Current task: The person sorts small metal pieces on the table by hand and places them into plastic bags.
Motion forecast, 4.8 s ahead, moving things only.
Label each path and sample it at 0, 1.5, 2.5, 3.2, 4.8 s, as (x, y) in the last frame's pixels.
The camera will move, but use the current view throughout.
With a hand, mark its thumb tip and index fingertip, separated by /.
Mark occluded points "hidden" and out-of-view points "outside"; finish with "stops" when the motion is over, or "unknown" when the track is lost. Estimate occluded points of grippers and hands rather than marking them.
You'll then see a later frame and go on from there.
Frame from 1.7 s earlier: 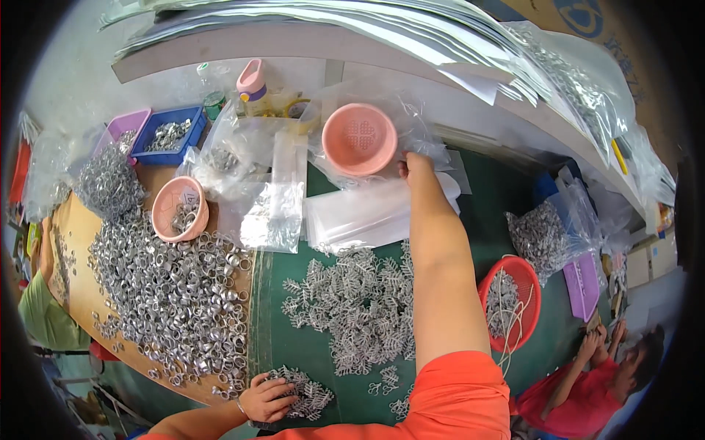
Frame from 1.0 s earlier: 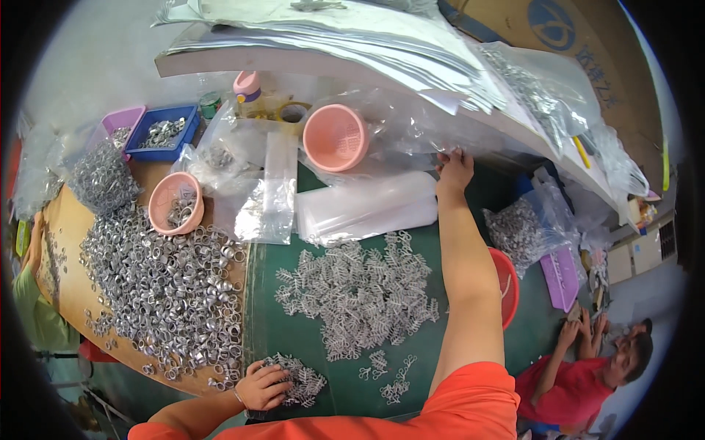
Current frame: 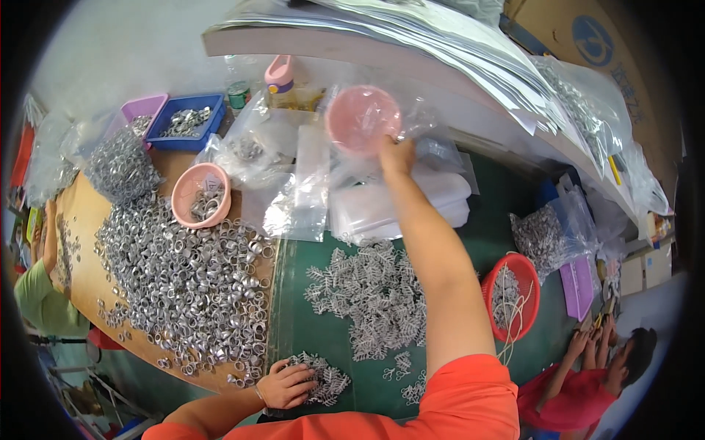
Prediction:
clear plastic bag: (424, 137) (521, 217) (240, 333) (304, 389) (257, 331)
large crinkled clear plastic bag: (372, 137) (290, 188) stops
bunch of metal leaf pieces: (319, 379) (319, 379) (319, 379) (319, 379) (302, 374)
left hand: (307, 396)/(315, 384) (308, 396)/(314, 378) (283, 323)/(270, 299) (243, 394)/(238, 375) (253, 343)/(248, 314)
right hand: (386, 135)/(395, 141) (549, 196)/(542, 195) (297, 357)/(327, 324) (452, 333)/(424, 331) (310, 399)/(300, 366)

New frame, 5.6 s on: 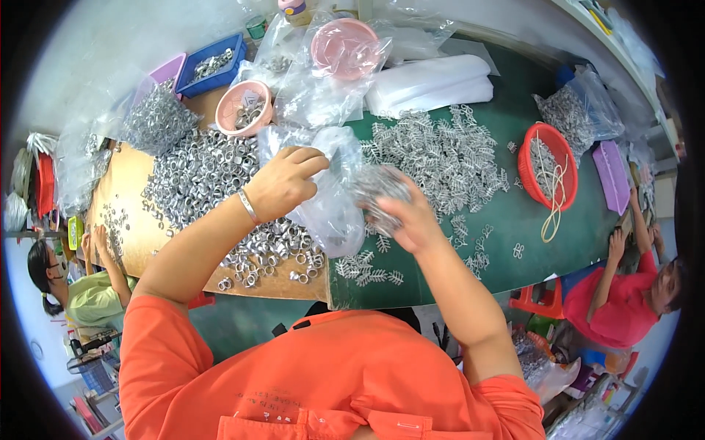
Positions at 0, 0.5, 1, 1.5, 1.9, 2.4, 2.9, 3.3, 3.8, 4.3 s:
clear plastic bag: (325, 187) (315, 178) (319, 179) (322, 175) (306, 172) (324, 167) (325, 147) (343, 158) (311, 187) (312, 182)
bunch of metal leaf pieces: (380, 192) (311, 178) (311, 178) (311, 178) (311, 178) hidden hidden hidden hidden hidden
small bunch of metal leaf pieces: (366, 269) (366, 269) (359, 252) (376, 183) hidden hidden hidden hidden hidden hidden
few metal leaf pieces: hidden hidden hidden (385, 256) (385, 256) (386, 228) hidden hidden hidden hidden
left hand: (305, 193)/(301, 192) (260, 176)/(257, 176) (266, 198)/(276, 194) (310, 221)/(324, 214) (273, 212)/(285, 203) (312, 224)/(317, 209) (332, 199)/(332, 197) (334, 208)/(332, 209) (282, 243)/(293, 227) (403, 243)/(414, 228)
right hand: (378, 201)/(375, 172) (370, 185)/(362, 177) (361, 269)/(357, 248) (367, 182)/(377, 162) (376, 265)/(366, 231) (392, 222)/(393, 210) (351, 182)/(348, 150) (394, 234)/(392, 226) (359, 214)/(355, 199) (428, 247)/(428, 232)

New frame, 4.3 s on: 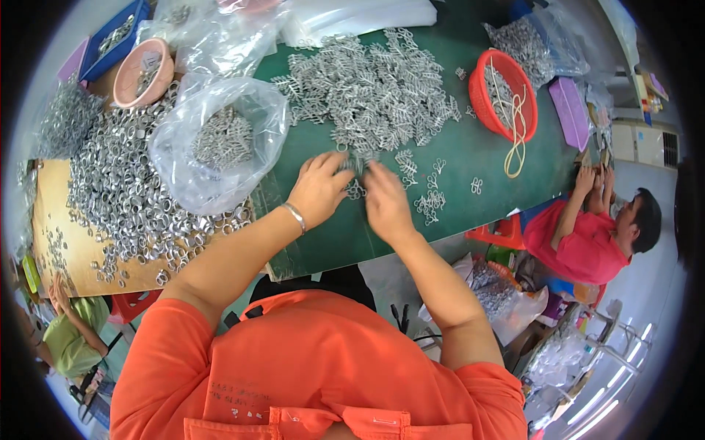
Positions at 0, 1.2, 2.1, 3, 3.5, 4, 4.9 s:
handful of metal leaf pieces: (346, 165) (328, 188) (362, 176) (357, 156) (378, 124) (349, 135) hidden
handful of metal leaf pieces: hidden (405, 160) (456, 157) (432, 132) (425, 146) (423, 140) (442, 158)
left hand: (341, 192)/(352, 173) (327, 191)/(334, 171) (365, 160)/(365, 165) (371, 165)/(365, 150) (389, 131)/(379, 118) (368, 135)/(365, 131) (397, 138)/(405, 133)
right hand: (371, 193)/(369, 175) (409, 162)/(411, 154) (463, 148)/(462, 143) (423, 130)/(428, 127) (421, 148)/(422, 138) (408, 137)/(411, 133) (437, 154)/(439, 150)

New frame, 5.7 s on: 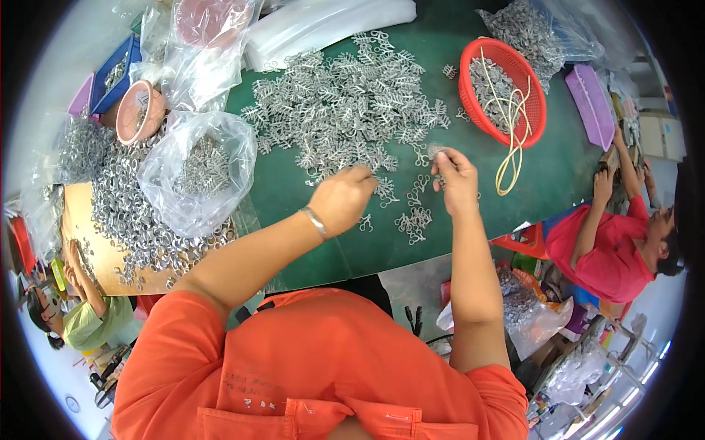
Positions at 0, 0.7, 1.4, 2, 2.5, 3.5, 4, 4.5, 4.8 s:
handful of metal leaf pieces: hidden (343, 207) (350, 200) (345, 206) (336, 214) (332, 208) (187, 163) hidden hidden
handful of metal leaf pieces: (437, 156) (404, 175) (398, 198) (409, 213) (387, 182) (412, 189) (199, 158) hidden hidden
handful of metal leaf pieces: hidden hidden hidden hidden hidden hidden hidden (381, 178) (412, 191)
left hand: (364, 195)/(374, 184) (352, 189)/(359, 188) (369, 202)/(368, 197) (366, 213)/(366, 208) (340, 224)/(344, 219) (335, 196)/(334, 190) (189, 171)/(173, 153) (269, 196)/(272, 189) (365, 194)/(368, 175)
right hand: (435, 159)/(433, 151) (419, 159)/(403, 152) (392, 200)/(397, 188) (393, 210)/(396, 201) (383, 180)/(390, 173) (411, 174)/(408, 171) (197, 166)/(200, 146) (368, 179)/(381, 176) (415, 189)/(413, 190)

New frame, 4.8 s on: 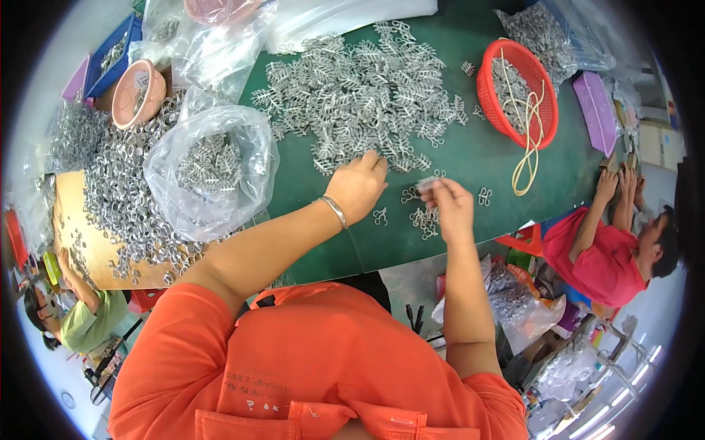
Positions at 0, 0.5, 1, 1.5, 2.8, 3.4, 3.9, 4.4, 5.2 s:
handful of metal leaf pieces: hidden (338, 178) (372, 173) (381, 186) (385, 161) (377, 192) (396, 190) (362, 207) hidden
handful of metal leaf pieces: (427, 186) (417, 166) (442, 177) (417, 202) (448, 155) (444, 140) (426, 189) (410, 196) hidden
left hand: (380, 186)/(384, 168) (353, 179)/(352, 169) (381, 170)/(381, 165) (388, 187)/(386, 174) (391, 163)/(384, 155) (385, 183)/(393, 174) (415, 199)/(408, 191) (369, 197)/(373, 185) (268, 184)/(265, 168)
right hand: (430, 183)/(427, 184) (415, 165)/(416, 151) (453, 178)/(448, 167) (411, 207)/(415, 188) (457, 154)/(452, 150) (435, 145)/(440, 133) (427, 194)/(426, 176) (421, 185)/(401, 171) (404, 168)/(415, 151)

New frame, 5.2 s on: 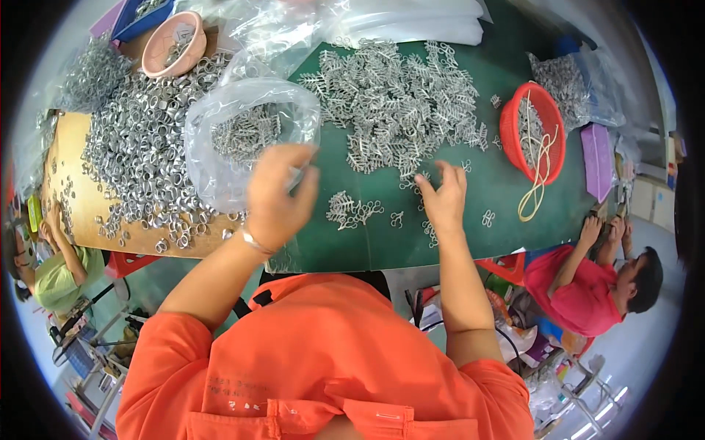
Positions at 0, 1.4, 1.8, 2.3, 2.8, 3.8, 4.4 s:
handful of metal leaf pieces: hidden (383, 153) (357, 163) (384, 159) (373, 166) (345, 171) (351, 189)
handful of metal leaf pieces: hidden (429, 180) (399, 150) (439, 151) (457, 178) (417, 170) (387, 174)
left hand: (307, 167)/(313, 150) (387, 153)/(395, 136) (368, 140)/(363, 140) (373, 175)/(384, 168) (355, 186)/(372, 176) (357, 178)/(358, 169) (350, 190)/(352, 184)
right hand: (423, 178)/(437, 165) (418, 180)/(419, 174) (393, 153)/(406, 145) (430, 147)/(434, 142) (457, 176)/(460, 164) (421, 167)/(422, 160) (390, 177)/(387, 163)

